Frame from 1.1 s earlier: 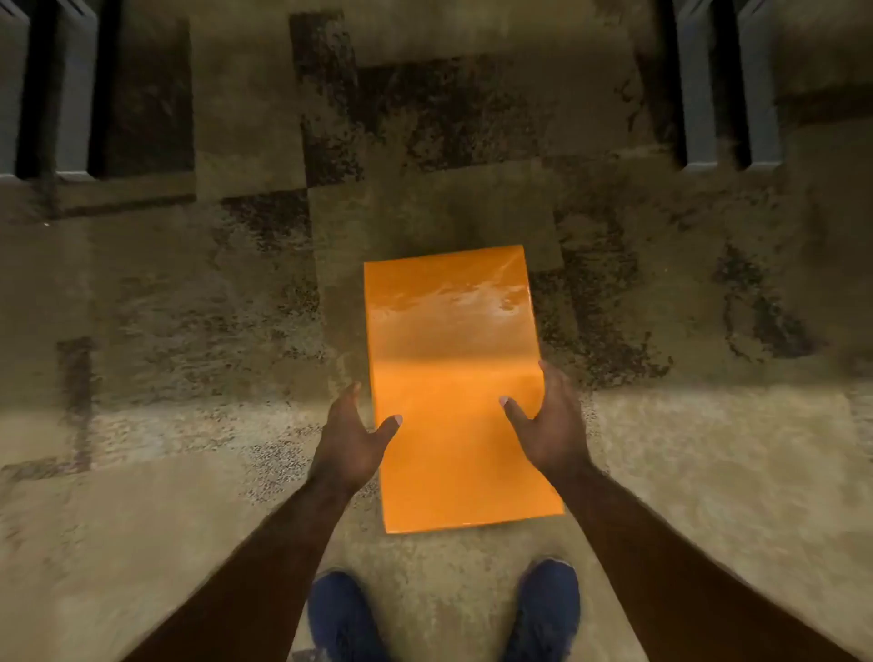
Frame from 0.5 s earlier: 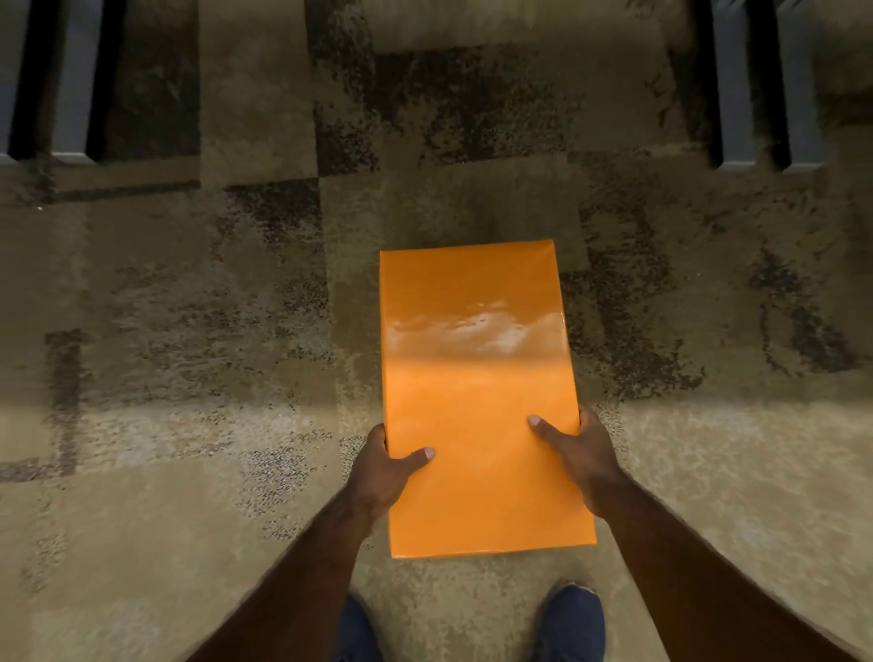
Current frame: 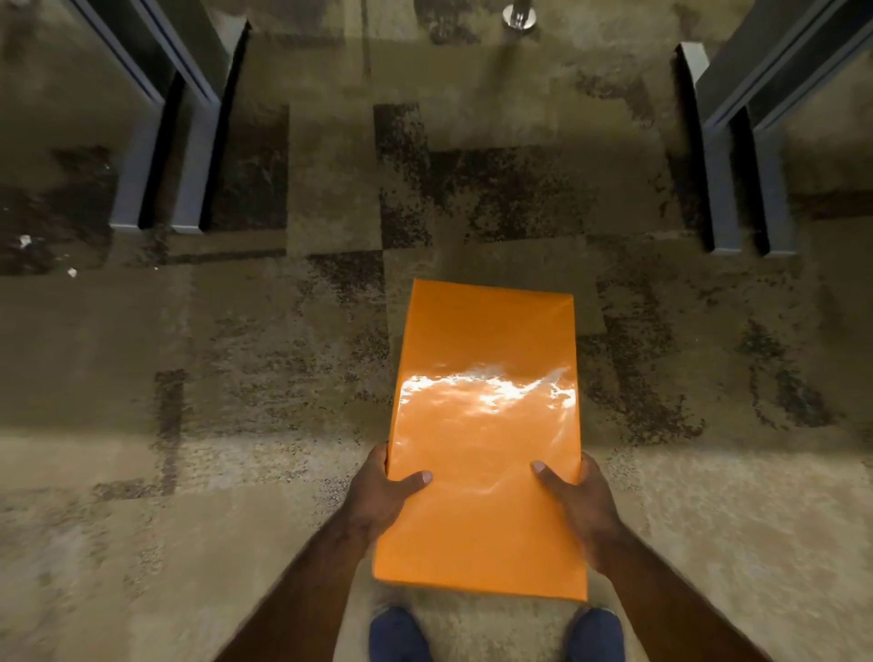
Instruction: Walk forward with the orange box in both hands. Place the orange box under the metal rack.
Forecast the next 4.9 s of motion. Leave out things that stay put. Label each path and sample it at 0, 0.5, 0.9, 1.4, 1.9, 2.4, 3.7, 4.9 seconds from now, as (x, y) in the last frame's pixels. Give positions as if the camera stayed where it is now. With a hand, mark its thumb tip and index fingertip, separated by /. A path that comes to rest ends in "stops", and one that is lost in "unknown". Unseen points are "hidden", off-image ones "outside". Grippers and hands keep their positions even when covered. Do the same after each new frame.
orange box: (486, 434) (403, 306) (380, 266) (368, 260) (368, 257) (361, 247) (325, 230) (240, 139)
left hand: (431, 469)/(403, 447) (349, 344)/(335, 331) (337, 292)/(330, 286) (332, 278)/(324, 281) (337, 296)/(301, 270) (327, 301)/(289, 264) (280, 257)/(273, 251) (206, 158)/(184, 134)
right hand: (533, 458)/(550, 449) (454, 323)/(483, 320) (415, 287)/(445, 283) (405, 287)/(435, 278) (401, 291)/(444, 266) (384, 292)/(411, 248) (360, 251)/(379, 252) (271, 168)/(305, 146)

